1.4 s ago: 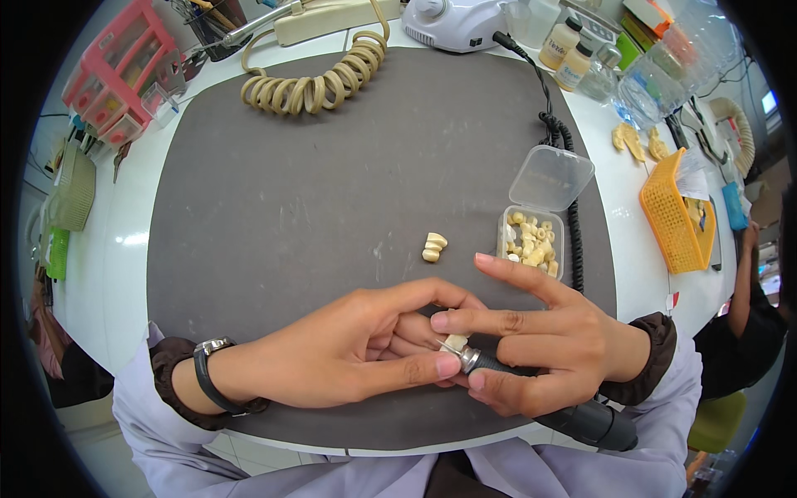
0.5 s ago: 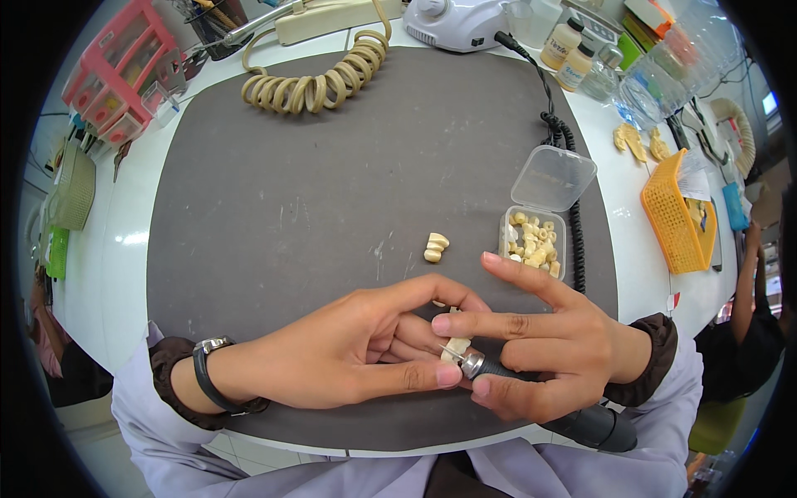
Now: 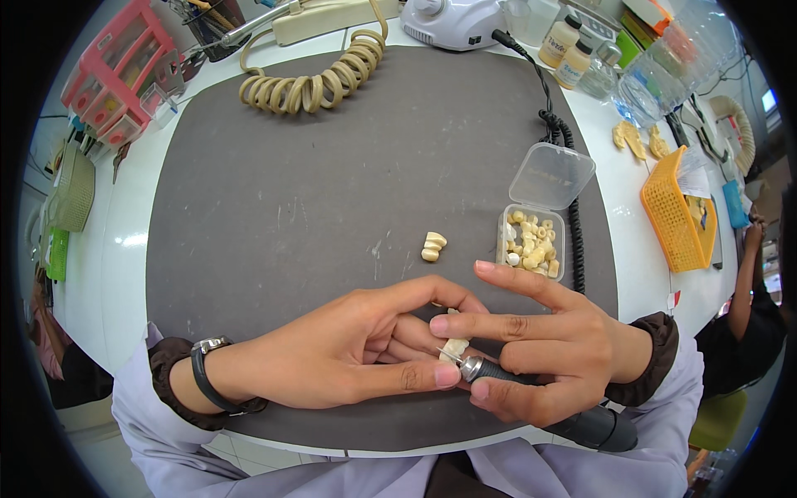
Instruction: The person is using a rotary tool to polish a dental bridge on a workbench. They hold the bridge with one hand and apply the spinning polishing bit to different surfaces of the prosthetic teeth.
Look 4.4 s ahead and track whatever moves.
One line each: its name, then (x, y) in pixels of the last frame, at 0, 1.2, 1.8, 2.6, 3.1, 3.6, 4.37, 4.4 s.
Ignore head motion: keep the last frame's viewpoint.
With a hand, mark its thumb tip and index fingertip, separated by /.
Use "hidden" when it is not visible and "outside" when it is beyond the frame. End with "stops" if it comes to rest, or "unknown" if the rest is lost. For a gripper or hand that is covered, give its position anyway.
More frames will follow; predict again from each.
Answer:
left hand: (454, 377)/(477, 319) (453, 375)/(476, 317) (449, 380)/(474, 320) (455, 377)/(479, 318) (457, 373)/(475, 318) (458, 374)/(465, 322) (450, 386)/(461, 313) (449, 386)/(461, 313)
right hand: (481, 381)/(474, 392) (481, 381)/(472, 391) (480, 383)/(476, 391) (485, 389)/(480, 393) (489, 380)/(487, 389) (492, 384)/(490, 390) (496, 378)/(494, 398) (497, 378)/(494, 397)

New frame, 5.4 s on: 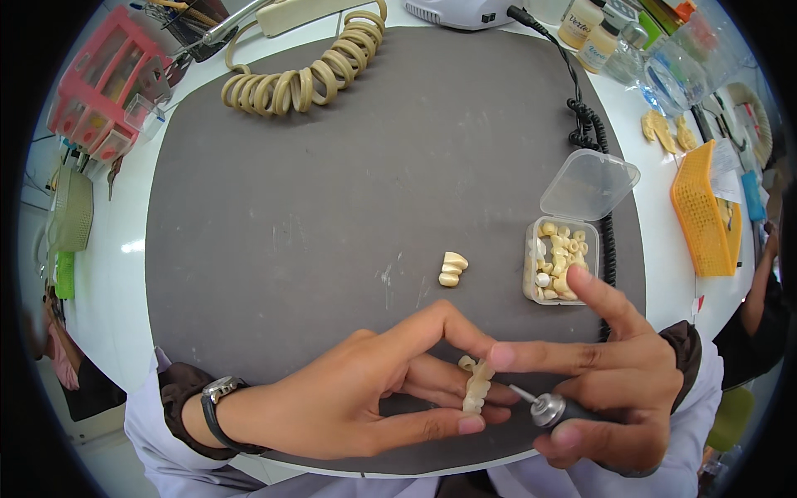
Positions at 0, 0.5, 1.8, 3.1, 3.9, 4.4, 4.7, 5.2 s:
long ivory dental bridge: (477, 385) (474, 364) (456, 380) (466, 380) (431, 379) (410, 349) (385, 315) (388, 338)
black rotary handpiece: (588, 430) (602, 436) (631, 483) (576, 438) (561, 443) (638, 432) (594, 395) (520, 423)
left hand: (460, 423)/(484, 362) (465, 406)/(484, 337) (478, 398)/(475, 373) (455, 405)/(505, 377) (429, 398)/(458, 364) (401, 367)/(430, 323) (382, 341)/(399, 296) (392, 354)/(372, 325)
right hand: (535, 431)/(542, 430) (534, 438)/(542, 444) (580, 441)/(626, 408) (521, 378)/(550, 353) (504, 385)/(540, 361) (513, 419)/(559, 360) (456, 386)/(480, 329) (439, 375)/(444, 370)

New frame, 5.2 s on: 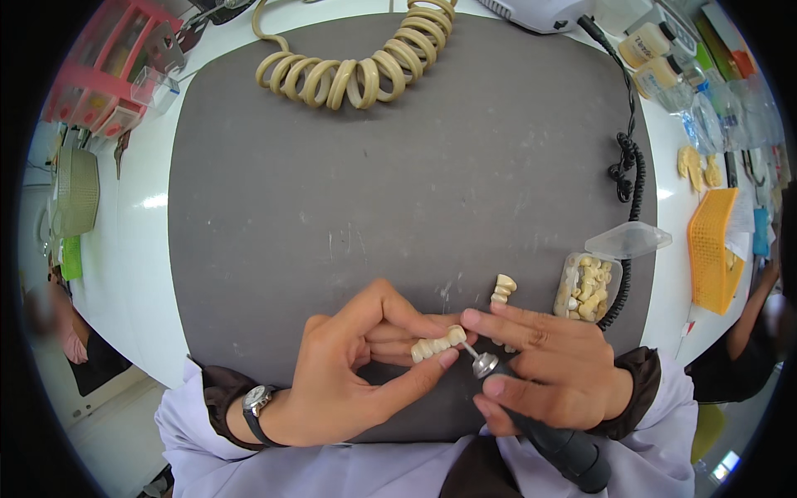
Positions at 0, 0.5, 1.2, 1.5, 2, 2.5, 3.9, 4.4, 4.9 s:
black rotary handpiece: (540, 423) (525, 424) (555, 415) (553, 415) (539, 423) (529, 425) (528, 425) (539, 426) (540, 426)
left hand: (440, 356)/(426, 333) (446, 355)/(428, 316) (449, 352)/(443, 306) (449, 356)/(442, 308) (449, 362)/(453, 312) (449, 362)/(456, 312) (448, 358)/(464, 315) (450, 357)/(461, 305) (454, 352)/(459, 306)
right hand: (480, 378)/(489, 379) (472, 376)/(485, 382) (490, 385)/(503, 370) (487, 385)/(500, 378) (489, 378)/(506, 394) (487, 391)/(516, 402) (492, 390)/(519, 403) (487, 371)/(513, 395) (487, 369)/(506, 386)

